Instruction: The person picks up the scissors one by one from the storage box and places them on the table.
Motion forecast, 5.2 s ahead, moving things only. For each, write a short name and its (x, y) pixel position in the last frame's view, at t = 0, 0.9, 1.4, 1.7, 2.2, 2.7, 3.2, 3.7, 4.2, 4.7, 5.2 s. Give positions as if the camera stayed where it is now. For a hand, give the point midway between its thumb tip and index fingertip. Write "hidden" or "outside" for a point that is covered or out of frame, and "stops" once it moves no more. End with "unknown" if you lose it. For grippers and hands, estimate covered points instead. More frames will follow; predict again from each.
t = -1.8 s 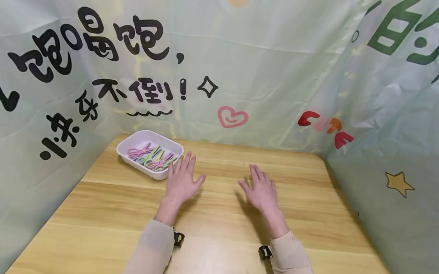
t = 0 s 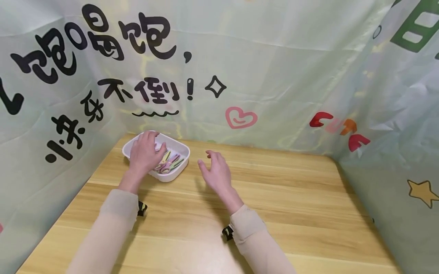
white plastic storage box: (157, 157) (157, 157) (158, 156) (159, 156) (159, 156) (164, 158) (170, 159) (181, 161) (198, 163) (219, 167) (234, 171)
left hand: (163, 138) (144, 138) (136, 142) (137, 143) (137, 144) (139, 147) (143, 150) (154, 154) (172, 159) (192, 165) (207, 169)
right hand: (205, 156) (191, 165) (185, 165) (183, 165) (184, 166) (191, 165) (199, 165) (212, 165) (231, 166) (254, 169) (271, 172)

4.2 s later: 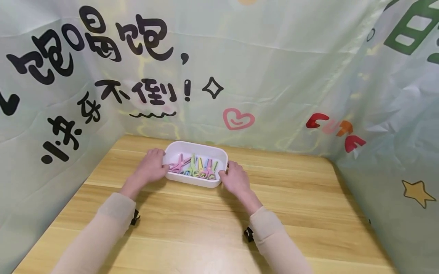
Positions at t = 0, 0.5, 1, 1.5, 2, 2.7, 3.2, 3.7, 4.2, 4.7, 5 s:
white plastic storage box: (195, 164) (217, 168) (231, 172) (238, 174) stops
light pink scissors: (209, 171) (209, 171) (209, 171) (209, 171) (209, 171) (209, 171) (209, 171) (249, 180) stops
left hand: (169, 160) (190, 166) (204, 170) (210, 174) (213, 169) (235, 163) (249, 169) (256, 177) (260, 181) stops
right hand: (228, 167) (251, 170) (268, 173) (275, 178) stops

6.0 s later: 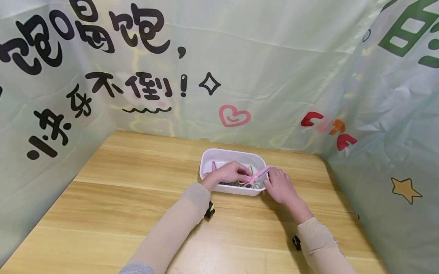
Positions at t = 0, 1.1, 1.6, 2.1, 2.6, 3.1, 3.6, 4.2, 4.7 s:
light pink scissors: (254, 177) (239, 165) (225, 162) (210, 160) (194, 159) (181, 161) (164, 162) (146, 163) (132, 164)
left hand: (256, 180) (240, 168) (227, 166) (211, 164) (196, 163) (183, 165) (166, 166) (148, 166) (133, 166)

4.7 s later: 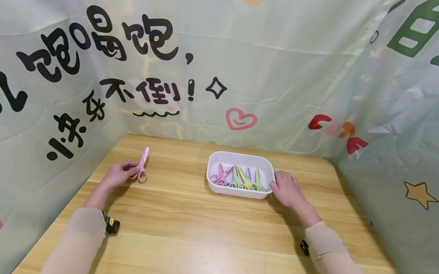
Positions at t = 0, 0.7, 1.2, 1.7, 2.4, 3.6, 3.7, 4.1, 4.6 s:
light pink scissors: (141, 165) (133, 167) (131, 168) stops
left hand: (142, 167) (133, 169) (130, 169) (130, 170) (128, 164) (170, 149) (175, 149) (195, 151) (217, 155)

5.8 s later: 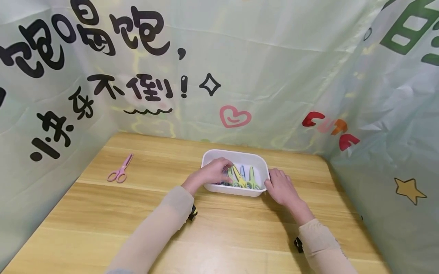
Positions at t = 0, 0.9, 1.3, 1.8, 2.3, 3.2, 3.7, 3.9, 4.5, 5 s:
light green scissors: (232, 177) (233, 177) (234, 177) (234, 177) (233, 178) (234, 175) (235, 171) (233, 169) (228, 162) (215, 158)
left hand: (237, 175) (237, 179) (239, 180) (237, 180) (235, 181) (237, 179) (238, 173) (237, 171) (231, 164) (219, 160)

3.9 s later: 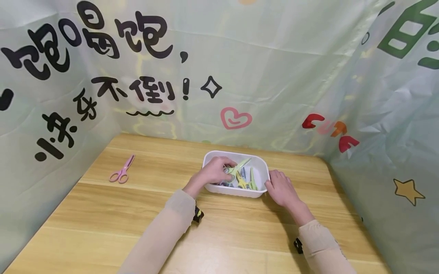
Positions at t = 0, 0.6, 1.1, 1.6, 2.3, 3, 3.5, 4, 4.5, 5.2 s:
light green scissors: (234, 170) (229, 163) (216, 159) (201, 157) (180, 159) (160, 163) (147, 166) (145, 170) stops
left hand: (237, 172) (232, 165) (220, 161) (204, 158) (182, 159) (161, 164) (150, 168) (148, 172) stops

